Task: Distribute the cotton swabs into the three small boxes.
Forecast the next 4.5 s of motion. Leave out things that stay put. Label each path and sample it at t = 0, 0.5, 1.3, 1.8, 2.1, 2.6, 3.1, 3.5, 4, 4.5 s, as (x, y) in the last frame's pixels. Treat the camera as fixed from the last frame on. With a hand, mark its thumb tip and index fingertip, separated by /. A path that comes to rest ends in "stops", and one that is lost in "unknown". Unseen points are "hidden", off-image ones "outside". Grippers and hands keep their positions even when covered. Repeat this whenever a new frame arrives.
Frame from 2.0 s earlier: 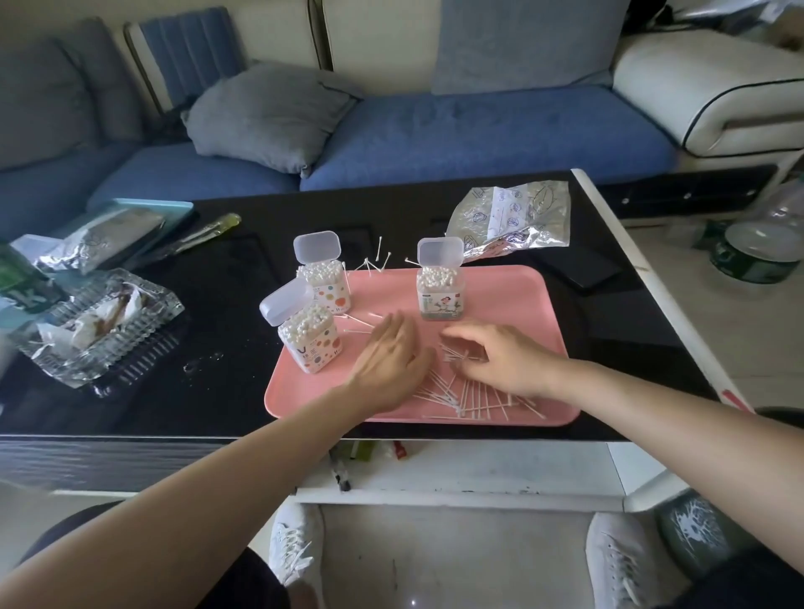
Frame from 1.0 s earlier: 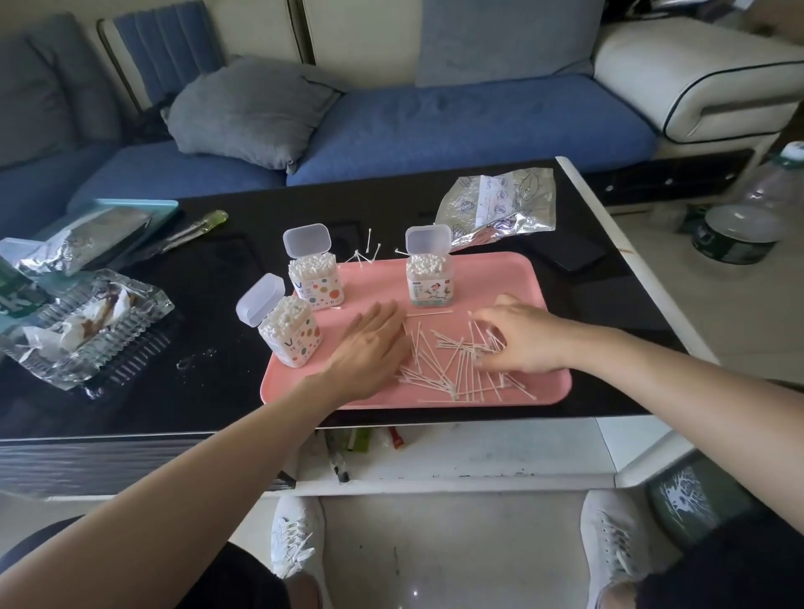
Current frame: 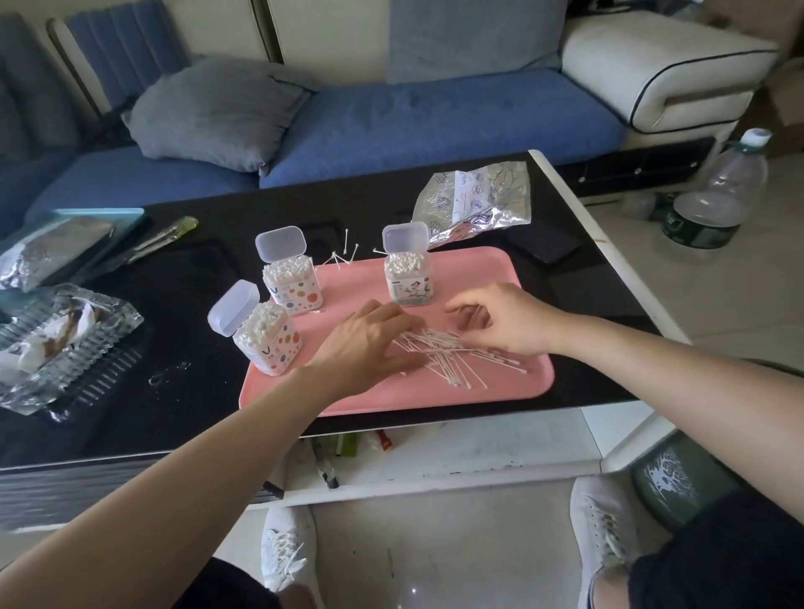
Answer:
small swab box with cartoon label: (408, 276) (408, 276) (408, 276) (408, 276) (408, 276) (408, 276) (413, 279) (418, 285) (419, 292) (420, 297)
large bunch of white cotton swabs: (447, 352) (441, 351) (438, 342) (440, 346) (430, 342) (427, 287) (469, 267) (461, 213) (432, 212) (435, 241)
left hand: (425, 357)/(418, 324) (409, 354)/(414, 330) (431, 362)/(422, 318) (442, 360)/(440, 338) (429, 352)/(424, 337) (396, 274)/(391, 250) (403, 288)/(413, 261) (417, 294)/(420, 275) (421, 298)/(423, 282) (421, 298)/(421, 285)
right hand: (455, 342)/(443, 308) (467, 387)/(463, 327) (451, 385)/(434, 315) (442, 357)/(450, 331) (437, 340)/(440, 334) (445, 304)/(439, 306) (449, 257)/(447, 272) (453, 201)/(443, 217) (423, 207)/(416, 222) (426, 245)/(417, 250)

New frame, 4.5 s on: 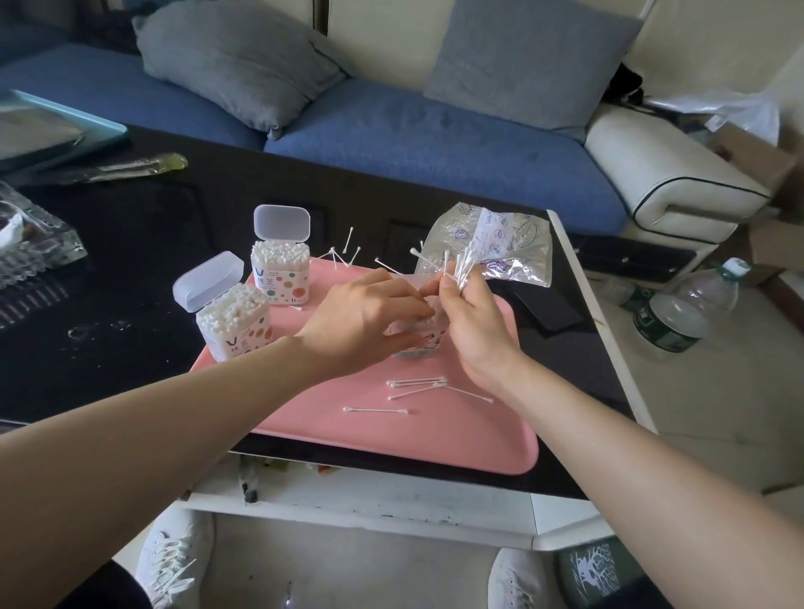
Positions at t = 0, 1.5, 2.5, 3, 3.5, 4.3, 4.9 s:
large bunch of white cotton swabs: (455, 276) (448, 310) (470, 266) (471, 271) (459, 304) (458, 283) (449, 287)
left hand: (424, 333)/(426, 318) (431, 309)/(423, 309) (414, 274)/(412, 277) (429, 269)/(441, 252) (442, 300)/(457, 270) (413, 301)/(444, 267) (408, 276)/(395, 275)
right hand: (444, 277)/(433, 280) (459, 313)/(455, 302) (474, 281)/(475, 274) (479, 287)/(476, 293) (449, 313)/(448, 315) (456, 295)/(458, 290) (449, 302)/(454, 288)

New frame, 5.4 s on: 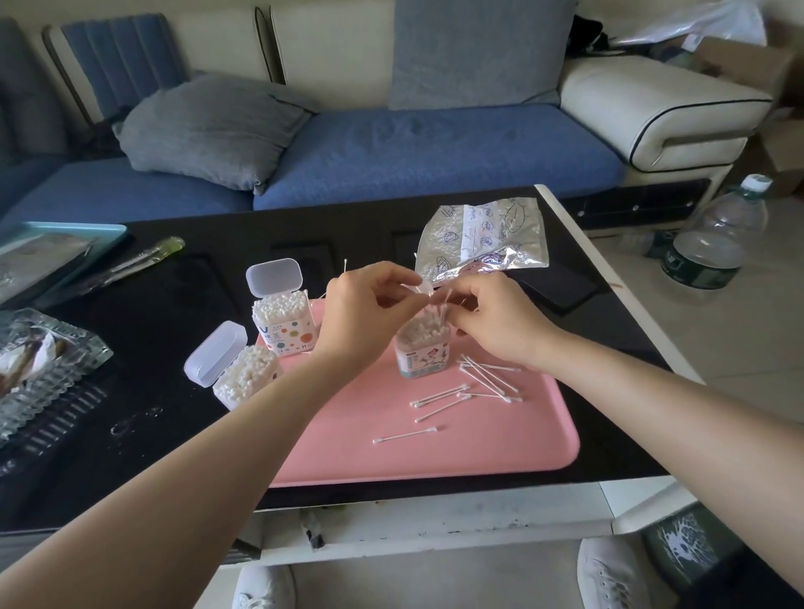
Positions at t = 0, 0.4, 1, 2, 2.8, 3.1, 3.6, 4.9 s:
small swab box with cartoon label: (423, 345) (423, 345) (426, 347) (436, 347) (419, 342) (420, 344) (421, 338) (381, 337)
small bunch of white cotton swabs: (475, 383) (475, 383) (475, 383) (475, 383) (475, 383) (475, 383) (475, 383) (458, 401)
left hand: (421, 300)/(419, 291) (423, 318)/(421, 327) (425, 316)/(418, 286) (438, 316)/(444, 312) (433, 352)/(386, 296) (433, 354)/(403, 312) (423, 356)/(408, 311) (405, 420)/(399, 408)
right hand: (441, 307)/(428, 304) (458, 301)/(433, 289) (437, 304)/(428, 299) (450, 288)/(458, 282) (454, 371)/(426, 308) (447, 349)/(428, 307) (446, 325)/(440, 325) (480, 402)/(479, 393)

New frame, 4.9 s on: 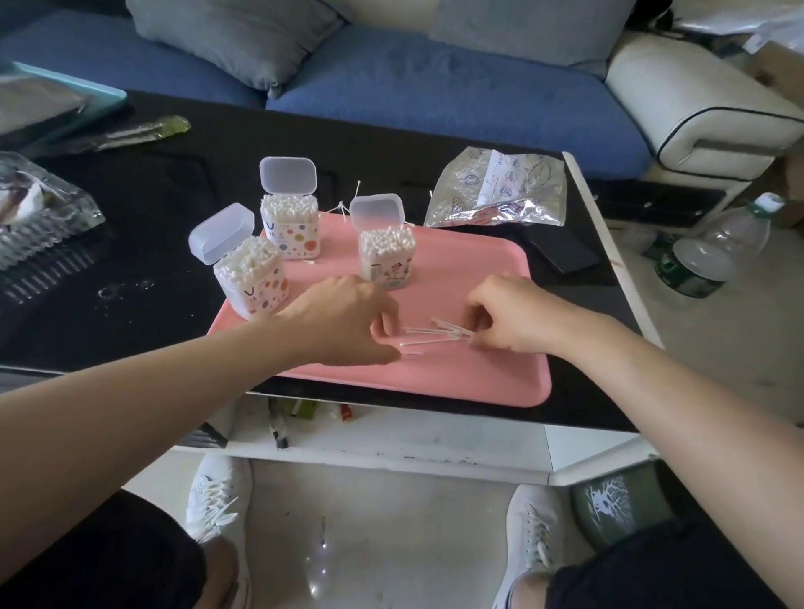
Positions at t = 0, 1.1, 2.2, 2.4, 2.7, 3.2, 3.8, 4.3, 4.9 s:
small bunch of white cotton swabs: (450, 331) (475, 304) (440, 188) (430, 190) (407, 220) (404, 215) (414, 211) hidden hidden
left hand: (395, 339)/(392, 327) (429, 318)/(428, 317) (400, 219)/(396, 228) (397, 222)/(401, 219) (395, 230)/(397, 228) (390, 218)/(394, 208) (393, 220)/(394, 232) (392, 228)/(393, 231) (357, 259)/(362, 219)
right hand: (467, 340)/(468, 331) (482, 313)/(469, 316) (437, 206)/(435, 215) (426, 207)/(425, 216) (401, 231)/(405, 240) (412, 228)/(406, 227) (420, 217)/(413, 191) (438, 260)/(413, 199) (431, 271)/(397, 223)

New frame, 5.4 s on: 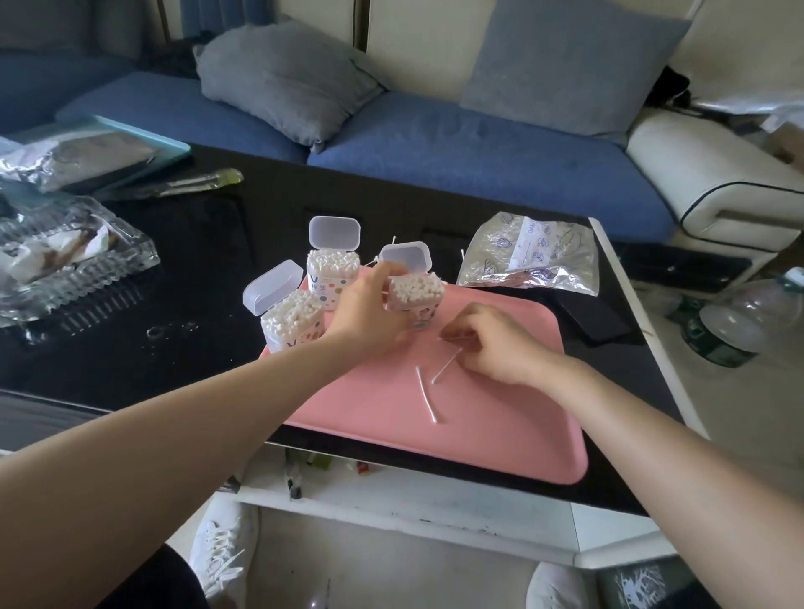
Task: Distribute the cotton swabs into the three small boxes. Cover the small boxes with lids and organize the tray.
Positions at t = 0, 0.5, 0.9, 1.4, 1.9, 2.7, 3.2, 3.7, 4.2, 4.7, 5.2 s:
small swab box with cartoon label: (413, 298) (411, 300) (413, 302) (416, 308) (448, 330) (468, 329) (477, 312) (486, 323) stops
small swab box with colorful dots: (332, 275) (332, 275) (332, 275) (332, 275) (332, 275) (332, 275) (332, 275) (329, 271) (320, 247) (304, 232) (297, 227)
few white cotton swabs: (436, 377) (452, 378) (425, 396) (453, 342) (484, 282) hidden hidden hidden hidden hidden hidden
left hand: (416, 320)/(405, 274) (408, 320)/(400, 275) (408, 317)/(403, 274) (414, 321)/(409, 278) (438, 345)/(446, 302) (443, 333)/(450, 280) (332, 200)/(337, 175) (328, 240)/(343, 233) (305, 214)/(316, 210) (288, 198)/(298, 197) (283, 190)/(286, 191)
right hand: (465, 353)/(443, 334) (460, 375)/(462, 375) (413, 386)/(429, 392) (445, 343)/(444, 332) (486, 275)/(480, 247) (478, 346)/(473, 296) (455, 323)/(453, 275) (414, 233)/(425, 245) (466, 236)/(474, 251) (412, 260)/(420, 261) (340, 255)/(385, 253)

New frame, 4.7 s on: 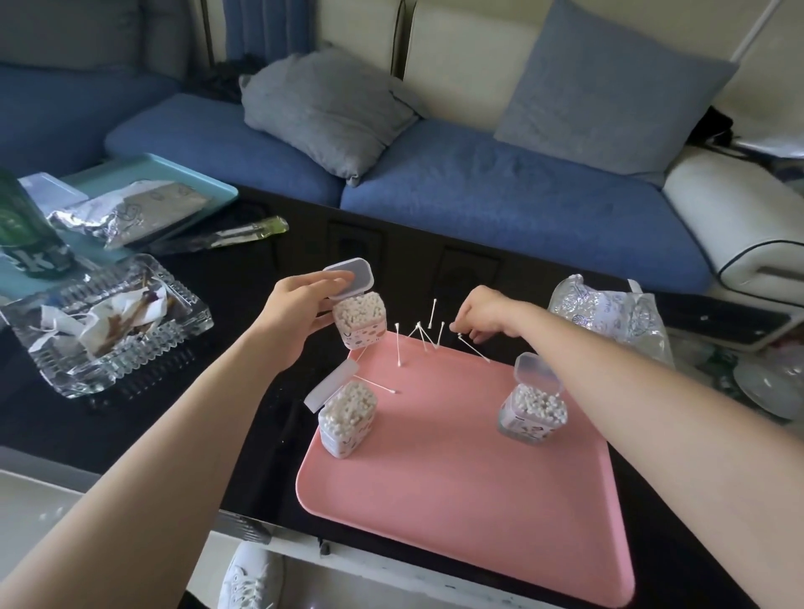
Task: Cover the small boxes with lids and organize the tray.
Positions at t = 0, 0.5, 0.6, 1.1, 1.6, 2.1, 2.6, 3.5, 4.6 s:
small swab box with colorful dots: (359, 319) (353, 316) (350, 316) (351, 316) (355, 316) (385, 336) (431, 358) (510, 371) (520, 379)
several white cotton swabs: (426, 333) (425, 336) (423, 337) (420, 333) (438, 302) (454, 311) (561, 351) (565, 380) (575, 404)
left hand: (345, 284)/(353, 280) (341, 278)/(341, 274) (337, 277)/(339, 274) (338, 276)/(343, 273) (343, 275)/(347, 273) (380, 293)/(385, 291) (439, 308)/(442, 310) (501, 356)/(509, 346) (519, 342)/(529, 344)
right hand: (454, 330)/(461, 330) (386, 328)/(426, 318) (383, 332)/(421, 318) (401, 337)/(417, 330) (426, 296)/(430, 298) (444, 307)/(448, 301) (557, 342)/(567, 324) (551, 390)/(550, 388) (561, 414)/(568, 419)

